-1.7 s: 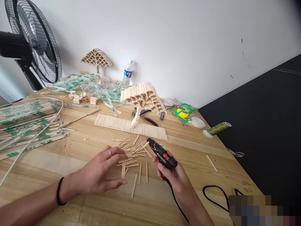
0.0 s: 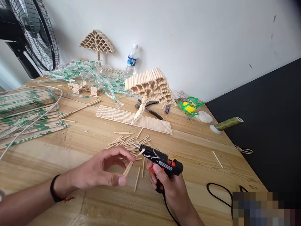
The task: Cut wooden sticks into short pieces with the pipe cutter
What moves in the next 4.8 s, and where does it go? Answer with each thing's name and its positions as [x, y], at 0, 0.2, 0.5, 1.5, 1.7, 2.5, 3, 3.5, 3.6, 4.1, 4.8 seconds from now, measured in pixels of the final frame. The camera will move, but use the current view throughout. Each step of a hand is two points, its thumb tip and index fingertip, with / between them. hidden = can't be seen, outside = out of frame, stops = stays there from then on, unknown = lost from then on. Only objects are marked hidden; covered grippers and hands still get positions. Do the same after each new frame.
black hot glue gun: [162, 163] [163, 166] [162, 171] [171, 168] [167, 165] [174, 156] [167, 167] [159, 169] [159, 169] [161, 169] [162, 171]
pair of short wooden sticks: [128, 169] [128, 174] [129, 190] [129, 181] [128, 184] [128, 179] [127, 157] [127, 158] [126, 158] [127, 160] [128, 156]
short wooden stick: [140, 153] [139, 156] [139, 164] [144, 155] [141, 154] [127, 164] [120, 129] stops
left hand: [127, 183]/[134, 165] [128, 190]/[137, 161] outside/[140, 172] [128, 202]/[133, 179] [128, 207]/[136, 182] [127, 202]/[135, 170] [128, 172]/[130, 144] [127, 170]/[134, 144] [127, 172]/[135, 145] [128, 175]/[134, 149] [127, 173]/[131, 145]
right hand: [153, 162]/[148, 169] [153, 165]/[147, 173] [151, 171]/[146, 178] [156, 164]/[151, 168] [154, 166]/[150, 170] [163, 154]/[160, 162] [151, 167]/[151, 171] [145, 170]/[146, 177] [146, 170]/[147, 177] [146, 168]/[150, 176] [148, 173]/[145, 177]

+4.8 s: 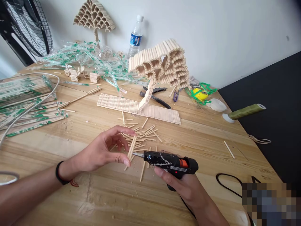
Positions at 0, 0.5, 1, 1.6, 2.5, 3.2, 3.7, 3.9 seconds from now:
black hot glue gun: [172, 163] [172, 166] [173, 167] [172, 162] [176, 160] [177, 157] [176, 160] [179, 165]
right hand: [155, 165]/[151, 168] [154, 170]/[153, 175] [154, 170]/[157, 176] [155, 162]/[151, 164] [156, 159]/[152, 161] [158, 156]/[153, 156] [157, 160]/[154, 163] [160, 166]/[159, 169]

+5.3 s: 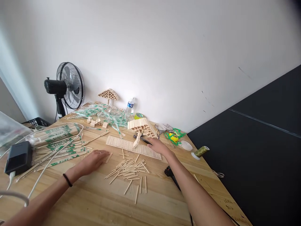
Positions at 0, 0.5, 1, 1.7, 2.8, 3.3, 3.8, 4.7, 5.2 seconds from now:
gray pipe cutter: hidden hidden hidden [159, 168] [158, 170] [162, 169] [159, 172] [168, 173] [168, 178]
pair of long wooden sticks: [96, 138] [96, 138] [97, 138] hidden [94, 205] [130, 192] [129, 188] [129, 170] [131, 173]
short wooden stick: [146, 185] [146, 185] [146, 185] [146, 185] [154, 177] [154, 172] [149, 176] [146, 165] [150, 170]
left hand: [103, 161]/[110, 155] [89, 151]/[92, 151] [91, 142]/[91, 141] unknown

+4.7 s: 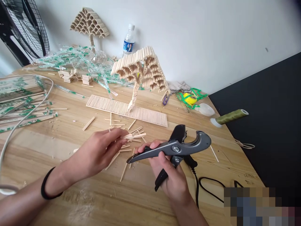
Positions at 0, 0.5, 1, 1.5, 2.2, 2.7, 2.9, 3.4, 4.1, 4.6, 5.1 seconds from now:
gray pipe cutter: [175, 149] [171, 154] [143, 165] [143, 167] [141, 157] [142, 152] [138, 154] [126, 164] [128, 165] [140, 156] [144, 148]
pair of long wooden sticks: [104, 143] [107, 148] [112, 157] [111, 162] [108, 159] [96, 146] [87, 148] [83, 154] stops
short wooden stick: [135, 136] [140, 145] [148, 162] [151, 166] [147, 154] hidden hidden hidden hidden hidden hidden
left hand: [125, 140]/[127, 144] [125, 147]/[127, 152] [127, 159]/[135, 160] [127, 165]/[137, 161] [125, 156]/[131, 163] [122, 136]/[126, 136] [120, 135]/[127, 133] [137, 153]/[130, 165] [127, 141]/[124, 151] [134, 158]/[135, 169] [127, 164]/[132, 174]
right hand: [161, 151]/[153, 148] [158, 150]/[158, 142] [145, 162]/[143, 146] [144, 157]/[143, 156] [147, 160]/[147, 161] [147, 159]/[150, 163] [142, 163]/[144, 163] [134, 174]/[132, 166] [138, 172]/[136, 170] [144, 161]/[149, 169] [141, 154]/[143, 160]

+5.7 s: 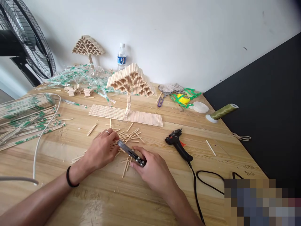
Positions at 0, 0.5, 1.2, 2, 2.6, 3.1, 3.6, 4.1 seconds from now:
gray pipe cutter: [132, 154] [148, 146] [153, 144] [154, 151] [137, 158] [137, 158] [136, 158] [137, 153]
pair of long wooden sticks: [90, 155] [100, 154] [107, 154] [105, 149] [110, 154] [109, 155] [108, 157] [97, 149]
left hand: [117, 143]/[118, 142] [124, 148]/[123, 150] [128, 153]/[129, 153] [123, 145]/[125, 147] [122, 155]/[131, 155] [122, 155]/[131, 155] [122, 156]/[127, 161] [120, 141]/[123, 143]
right hand: [134, 163]/[133, 148] [138, 154]/[143, 156] [139, 149]/[143, 152] [150, 150]/[148, 143] [144, 161]/[138, 144] [145, 161]/[140, 146] [145, 159]/[141, 157] [142, 160]/[143, 162]

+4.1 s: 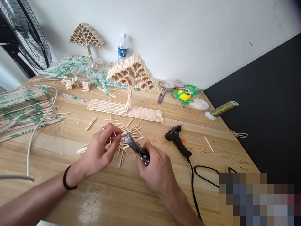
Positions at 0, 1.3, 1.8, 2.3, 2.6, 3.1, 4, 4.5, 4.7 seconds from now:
gray pipe cutter: [136, 148] [125, 156] [146, 161] [146, 147] [144, 147] [143, 146] [138, 131] [154, 129] [157, 130]
pair of long wooden sticks: [96, 144] [81, 139] [81, 139] [81, 139] [81, 139] [81, 139] [86, 134] [93, 136] [94, 135]
left hand: [120, 136]/[123, 138] [126, 141]/[124, 151] [125, 139]/[127, 150] [125, 147]/[132, 150] [123, 151]/[128, 150] [112, 141]/[115, 144] [111, 127]/[117, 127] [119, 135]/[124, 135] [120, 136]/[125, 135]
right hand: [141, 155]/[143, 156] [133, 163]/[130, 158] [140, 161]/[141, 169] [139, 151]/[141, 160] [140, 151]/[141, 161] [138, 149]/[138, 159] [132, 139]/[132, 141] [140, 133]/[142, 135] [141, 136]/[142, 138]

